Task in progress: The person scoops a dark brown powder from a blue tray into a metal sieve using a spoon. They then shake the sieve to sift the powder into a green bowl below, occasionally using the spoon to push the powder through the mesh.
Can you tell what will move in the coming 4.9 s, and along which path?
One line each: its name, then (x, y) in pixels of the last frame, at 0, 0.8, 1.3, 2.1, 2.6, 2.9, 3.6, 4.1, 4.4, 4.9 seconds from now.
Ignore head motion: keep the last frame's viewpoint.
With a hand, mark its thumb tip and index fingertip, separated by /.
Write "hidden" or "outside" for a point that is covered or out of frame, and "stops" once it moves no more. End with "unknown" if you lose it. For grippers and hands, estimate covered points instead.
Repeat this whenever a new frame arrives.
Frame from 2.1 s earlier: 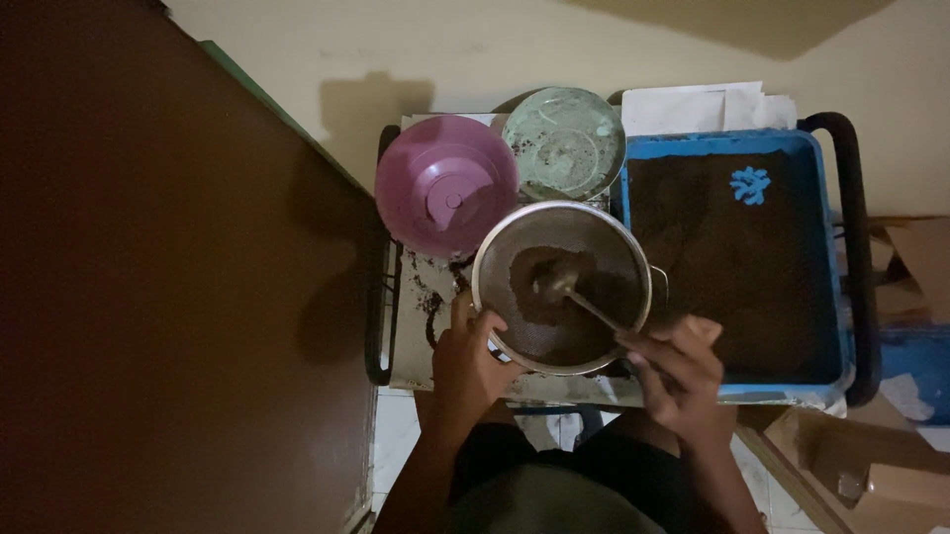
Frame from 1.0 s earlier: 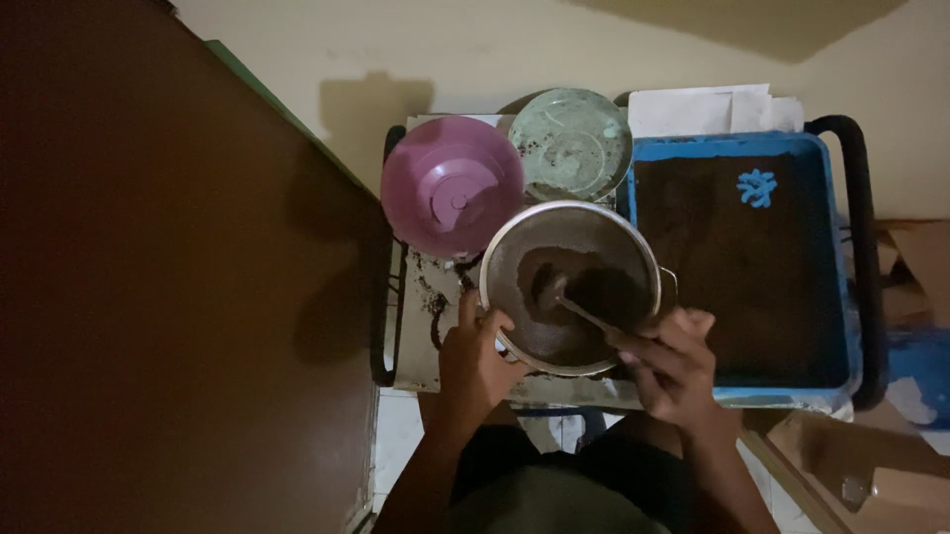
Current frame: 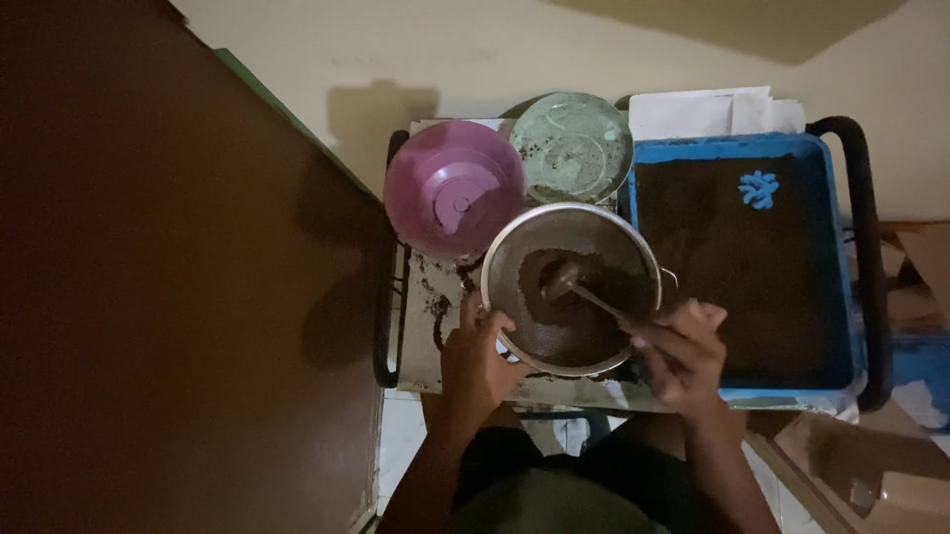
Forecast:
round metal mesh sieve: (572, 288) (569, 288) (575, 288) (578, 288) (577, 301) (581, 321) (562, 292) (560, 281) (566, 287) (571, 284)
long-handled metal spoon: (603, 304) (597, 302) (644, 304) (625, 315) (623, 329) (635, 335) (649, 301) (638, 333) (624, 334) (633, 337)
left hand: (540, 360)/(508, 333) (540, 358)/(506, 333) (544, 355)/(510, 332) (544, 354)/(511, 334) (540, 372)/(512, 296) (543, 384)/(490, 288) (511, 326)/(445, 304) (523, 342)/(481, 312) (525, 349)/(484, 309) (527, 344)/(498, 296)
right hand: (634, 331)/(623, 329) (634, 328)/(625, 325) (691, 337)/(679, 330) (664, 339)/(659, 335) (646, 372)/(637, 361) (658, 381)/(650, 367) (692, 349)/(686, 329) (655, 369)/(653, 343) (642, 369)/(640, 348) (658, 385)/(656, 365)

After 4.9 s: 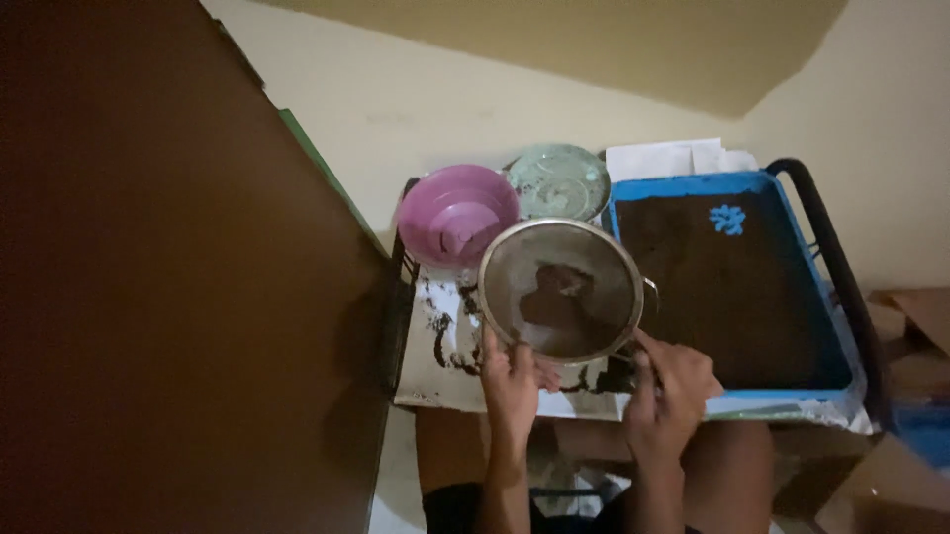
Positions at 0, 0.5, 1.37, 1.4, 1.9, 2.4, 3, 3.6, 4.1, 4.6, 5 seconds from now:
round metal mesh sieve: (561, 291) (562, 291) (566, 287) (567, 287) (573, 296) (581, 281) (579, 289) stops
long-handled metal spoon: (615, 319) (704, 292) (794, 364) (794, 364) (776, 362) stops
left hand: (525, 345)/(498, 307) (516, 342)/(495, 311) (518, 345)/(500, 305) (519, 344)/(499, 303) (515, 349)/(495, 303) (478, 358)/(443, 320) (527, 339)/(498, 308) (514, 356)/(471, 298) (519, 358)/(474, 296) (530, 349)/(517, 328) (533, 352)/(520, 332)
right hand: (640, 357)/(635, 336) (748, 367)/(743, 337) (821, 393)/(907, 397) (817, 391)/(908, 395) (629, 346)/(646, 316) (611, 359)/(633, 347) (608, 344)/(641, 337) (621, 350)/(641, 342) stops

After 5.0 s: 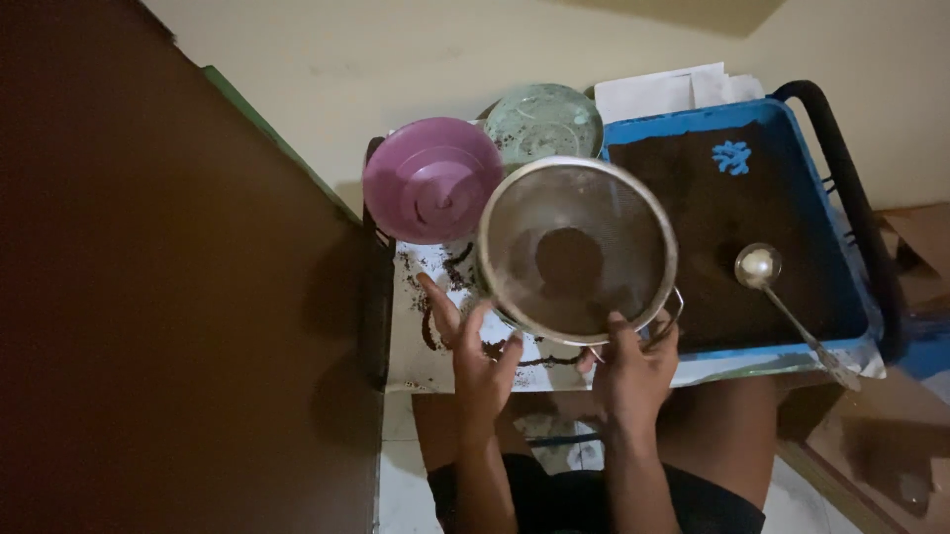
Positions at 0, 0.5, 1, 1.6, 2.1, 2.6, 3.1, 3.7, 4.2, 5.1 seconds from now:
left hand: (524, 328)/(508, 307) (524, 326)/(506, 317) (526, 326)/(508, 306) (522, 337)/(451, 276) (447, 237)/(413, 221) (441, 199)/(425, 156) (460, 254)/(432, 186) (461, 272)/(426, 210) (432, 262)/(421, 235) (376, 210)/(401, 168)

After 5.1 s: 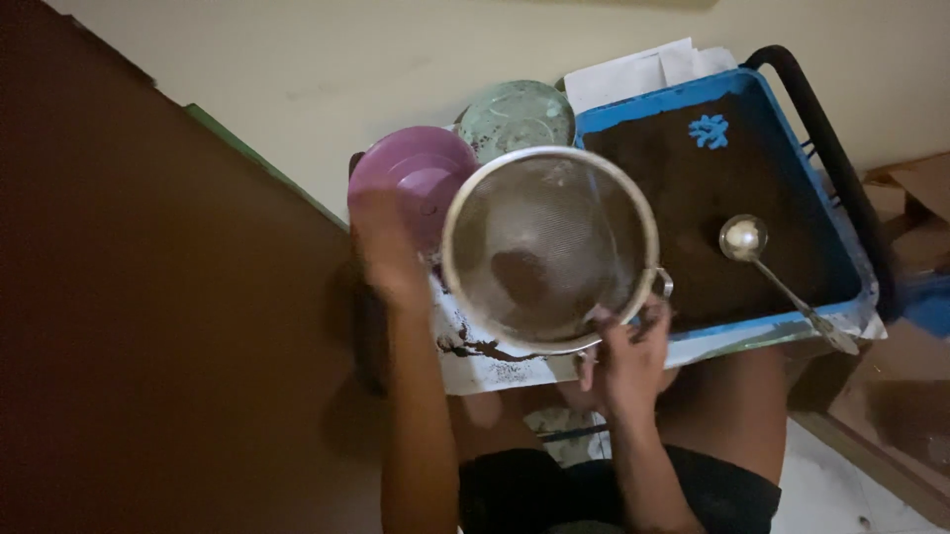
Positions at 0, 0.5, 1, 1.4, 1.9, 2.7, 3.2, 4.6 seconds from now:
round metal mesh sieve: (551, 249) (574, 238) (575, 232) (551, 248) (564, 238) (551, 251) (565, 241) (573, 236)
left hand: (356, 224)/(378, 181) (415, 264)/(416, 238) (432, 271)/(403, 206) (417, 265)/(397, 207) (415, 264)/(392, 205) (414, 268)/(392, 210) (410, 264)/(391, 212) (408, 266)/(387, 205)

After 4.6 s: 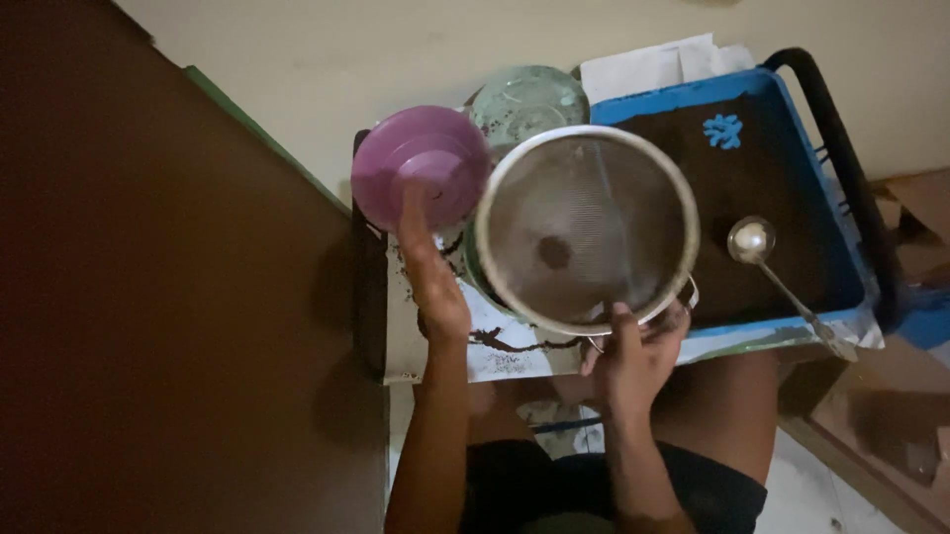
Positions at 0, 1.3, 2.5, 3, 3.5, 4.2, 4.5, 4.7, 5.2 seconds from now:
round metal mesh sieve: (588, 230) (582, 228) (554, 246) (556, 243) stops
left hand: (422, 252)/(402, 188) (427, 251)/(417, 190) (434, 252)/(421, 195) (441, 256)/(424, 199) (537, 293)/(554, 259) (534, 302)/(556, 273) (532, 302)/(549, 267) stops

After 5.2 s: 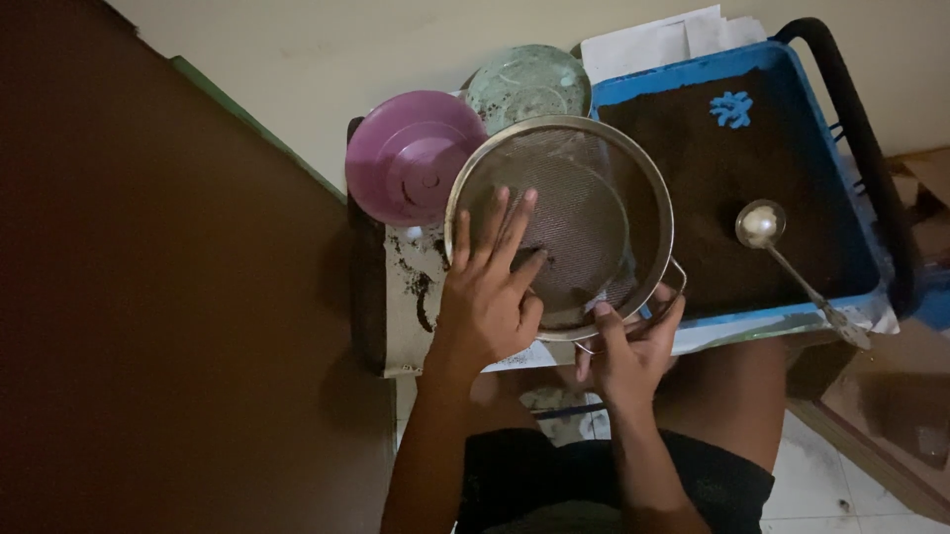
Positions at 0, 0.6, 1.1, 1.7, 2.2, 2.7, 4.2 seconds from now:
round metal mesh sieve: (560, 228) (564, 228) (579, 228) (588, 232) (596, 232) (614, 247) (596, 249)
left hand: (526, 290)/(545, 256) (528, 290)/(538, 267) (438, 287)/(430, 288) (437, 297)/(429, 277) (440, 289)/(428, 271) (466, 319)/(439, 300) (607, 317)/(563, 240)
right hand: (608, 310)/(647, 288) (619, 313)/(654, 290) (649, 331)/(711, 274) (644, 317)/(701, 256) (647, 326)/(726, 262) (652, 331)/(736, 268) (644, 335)/(716, 280)

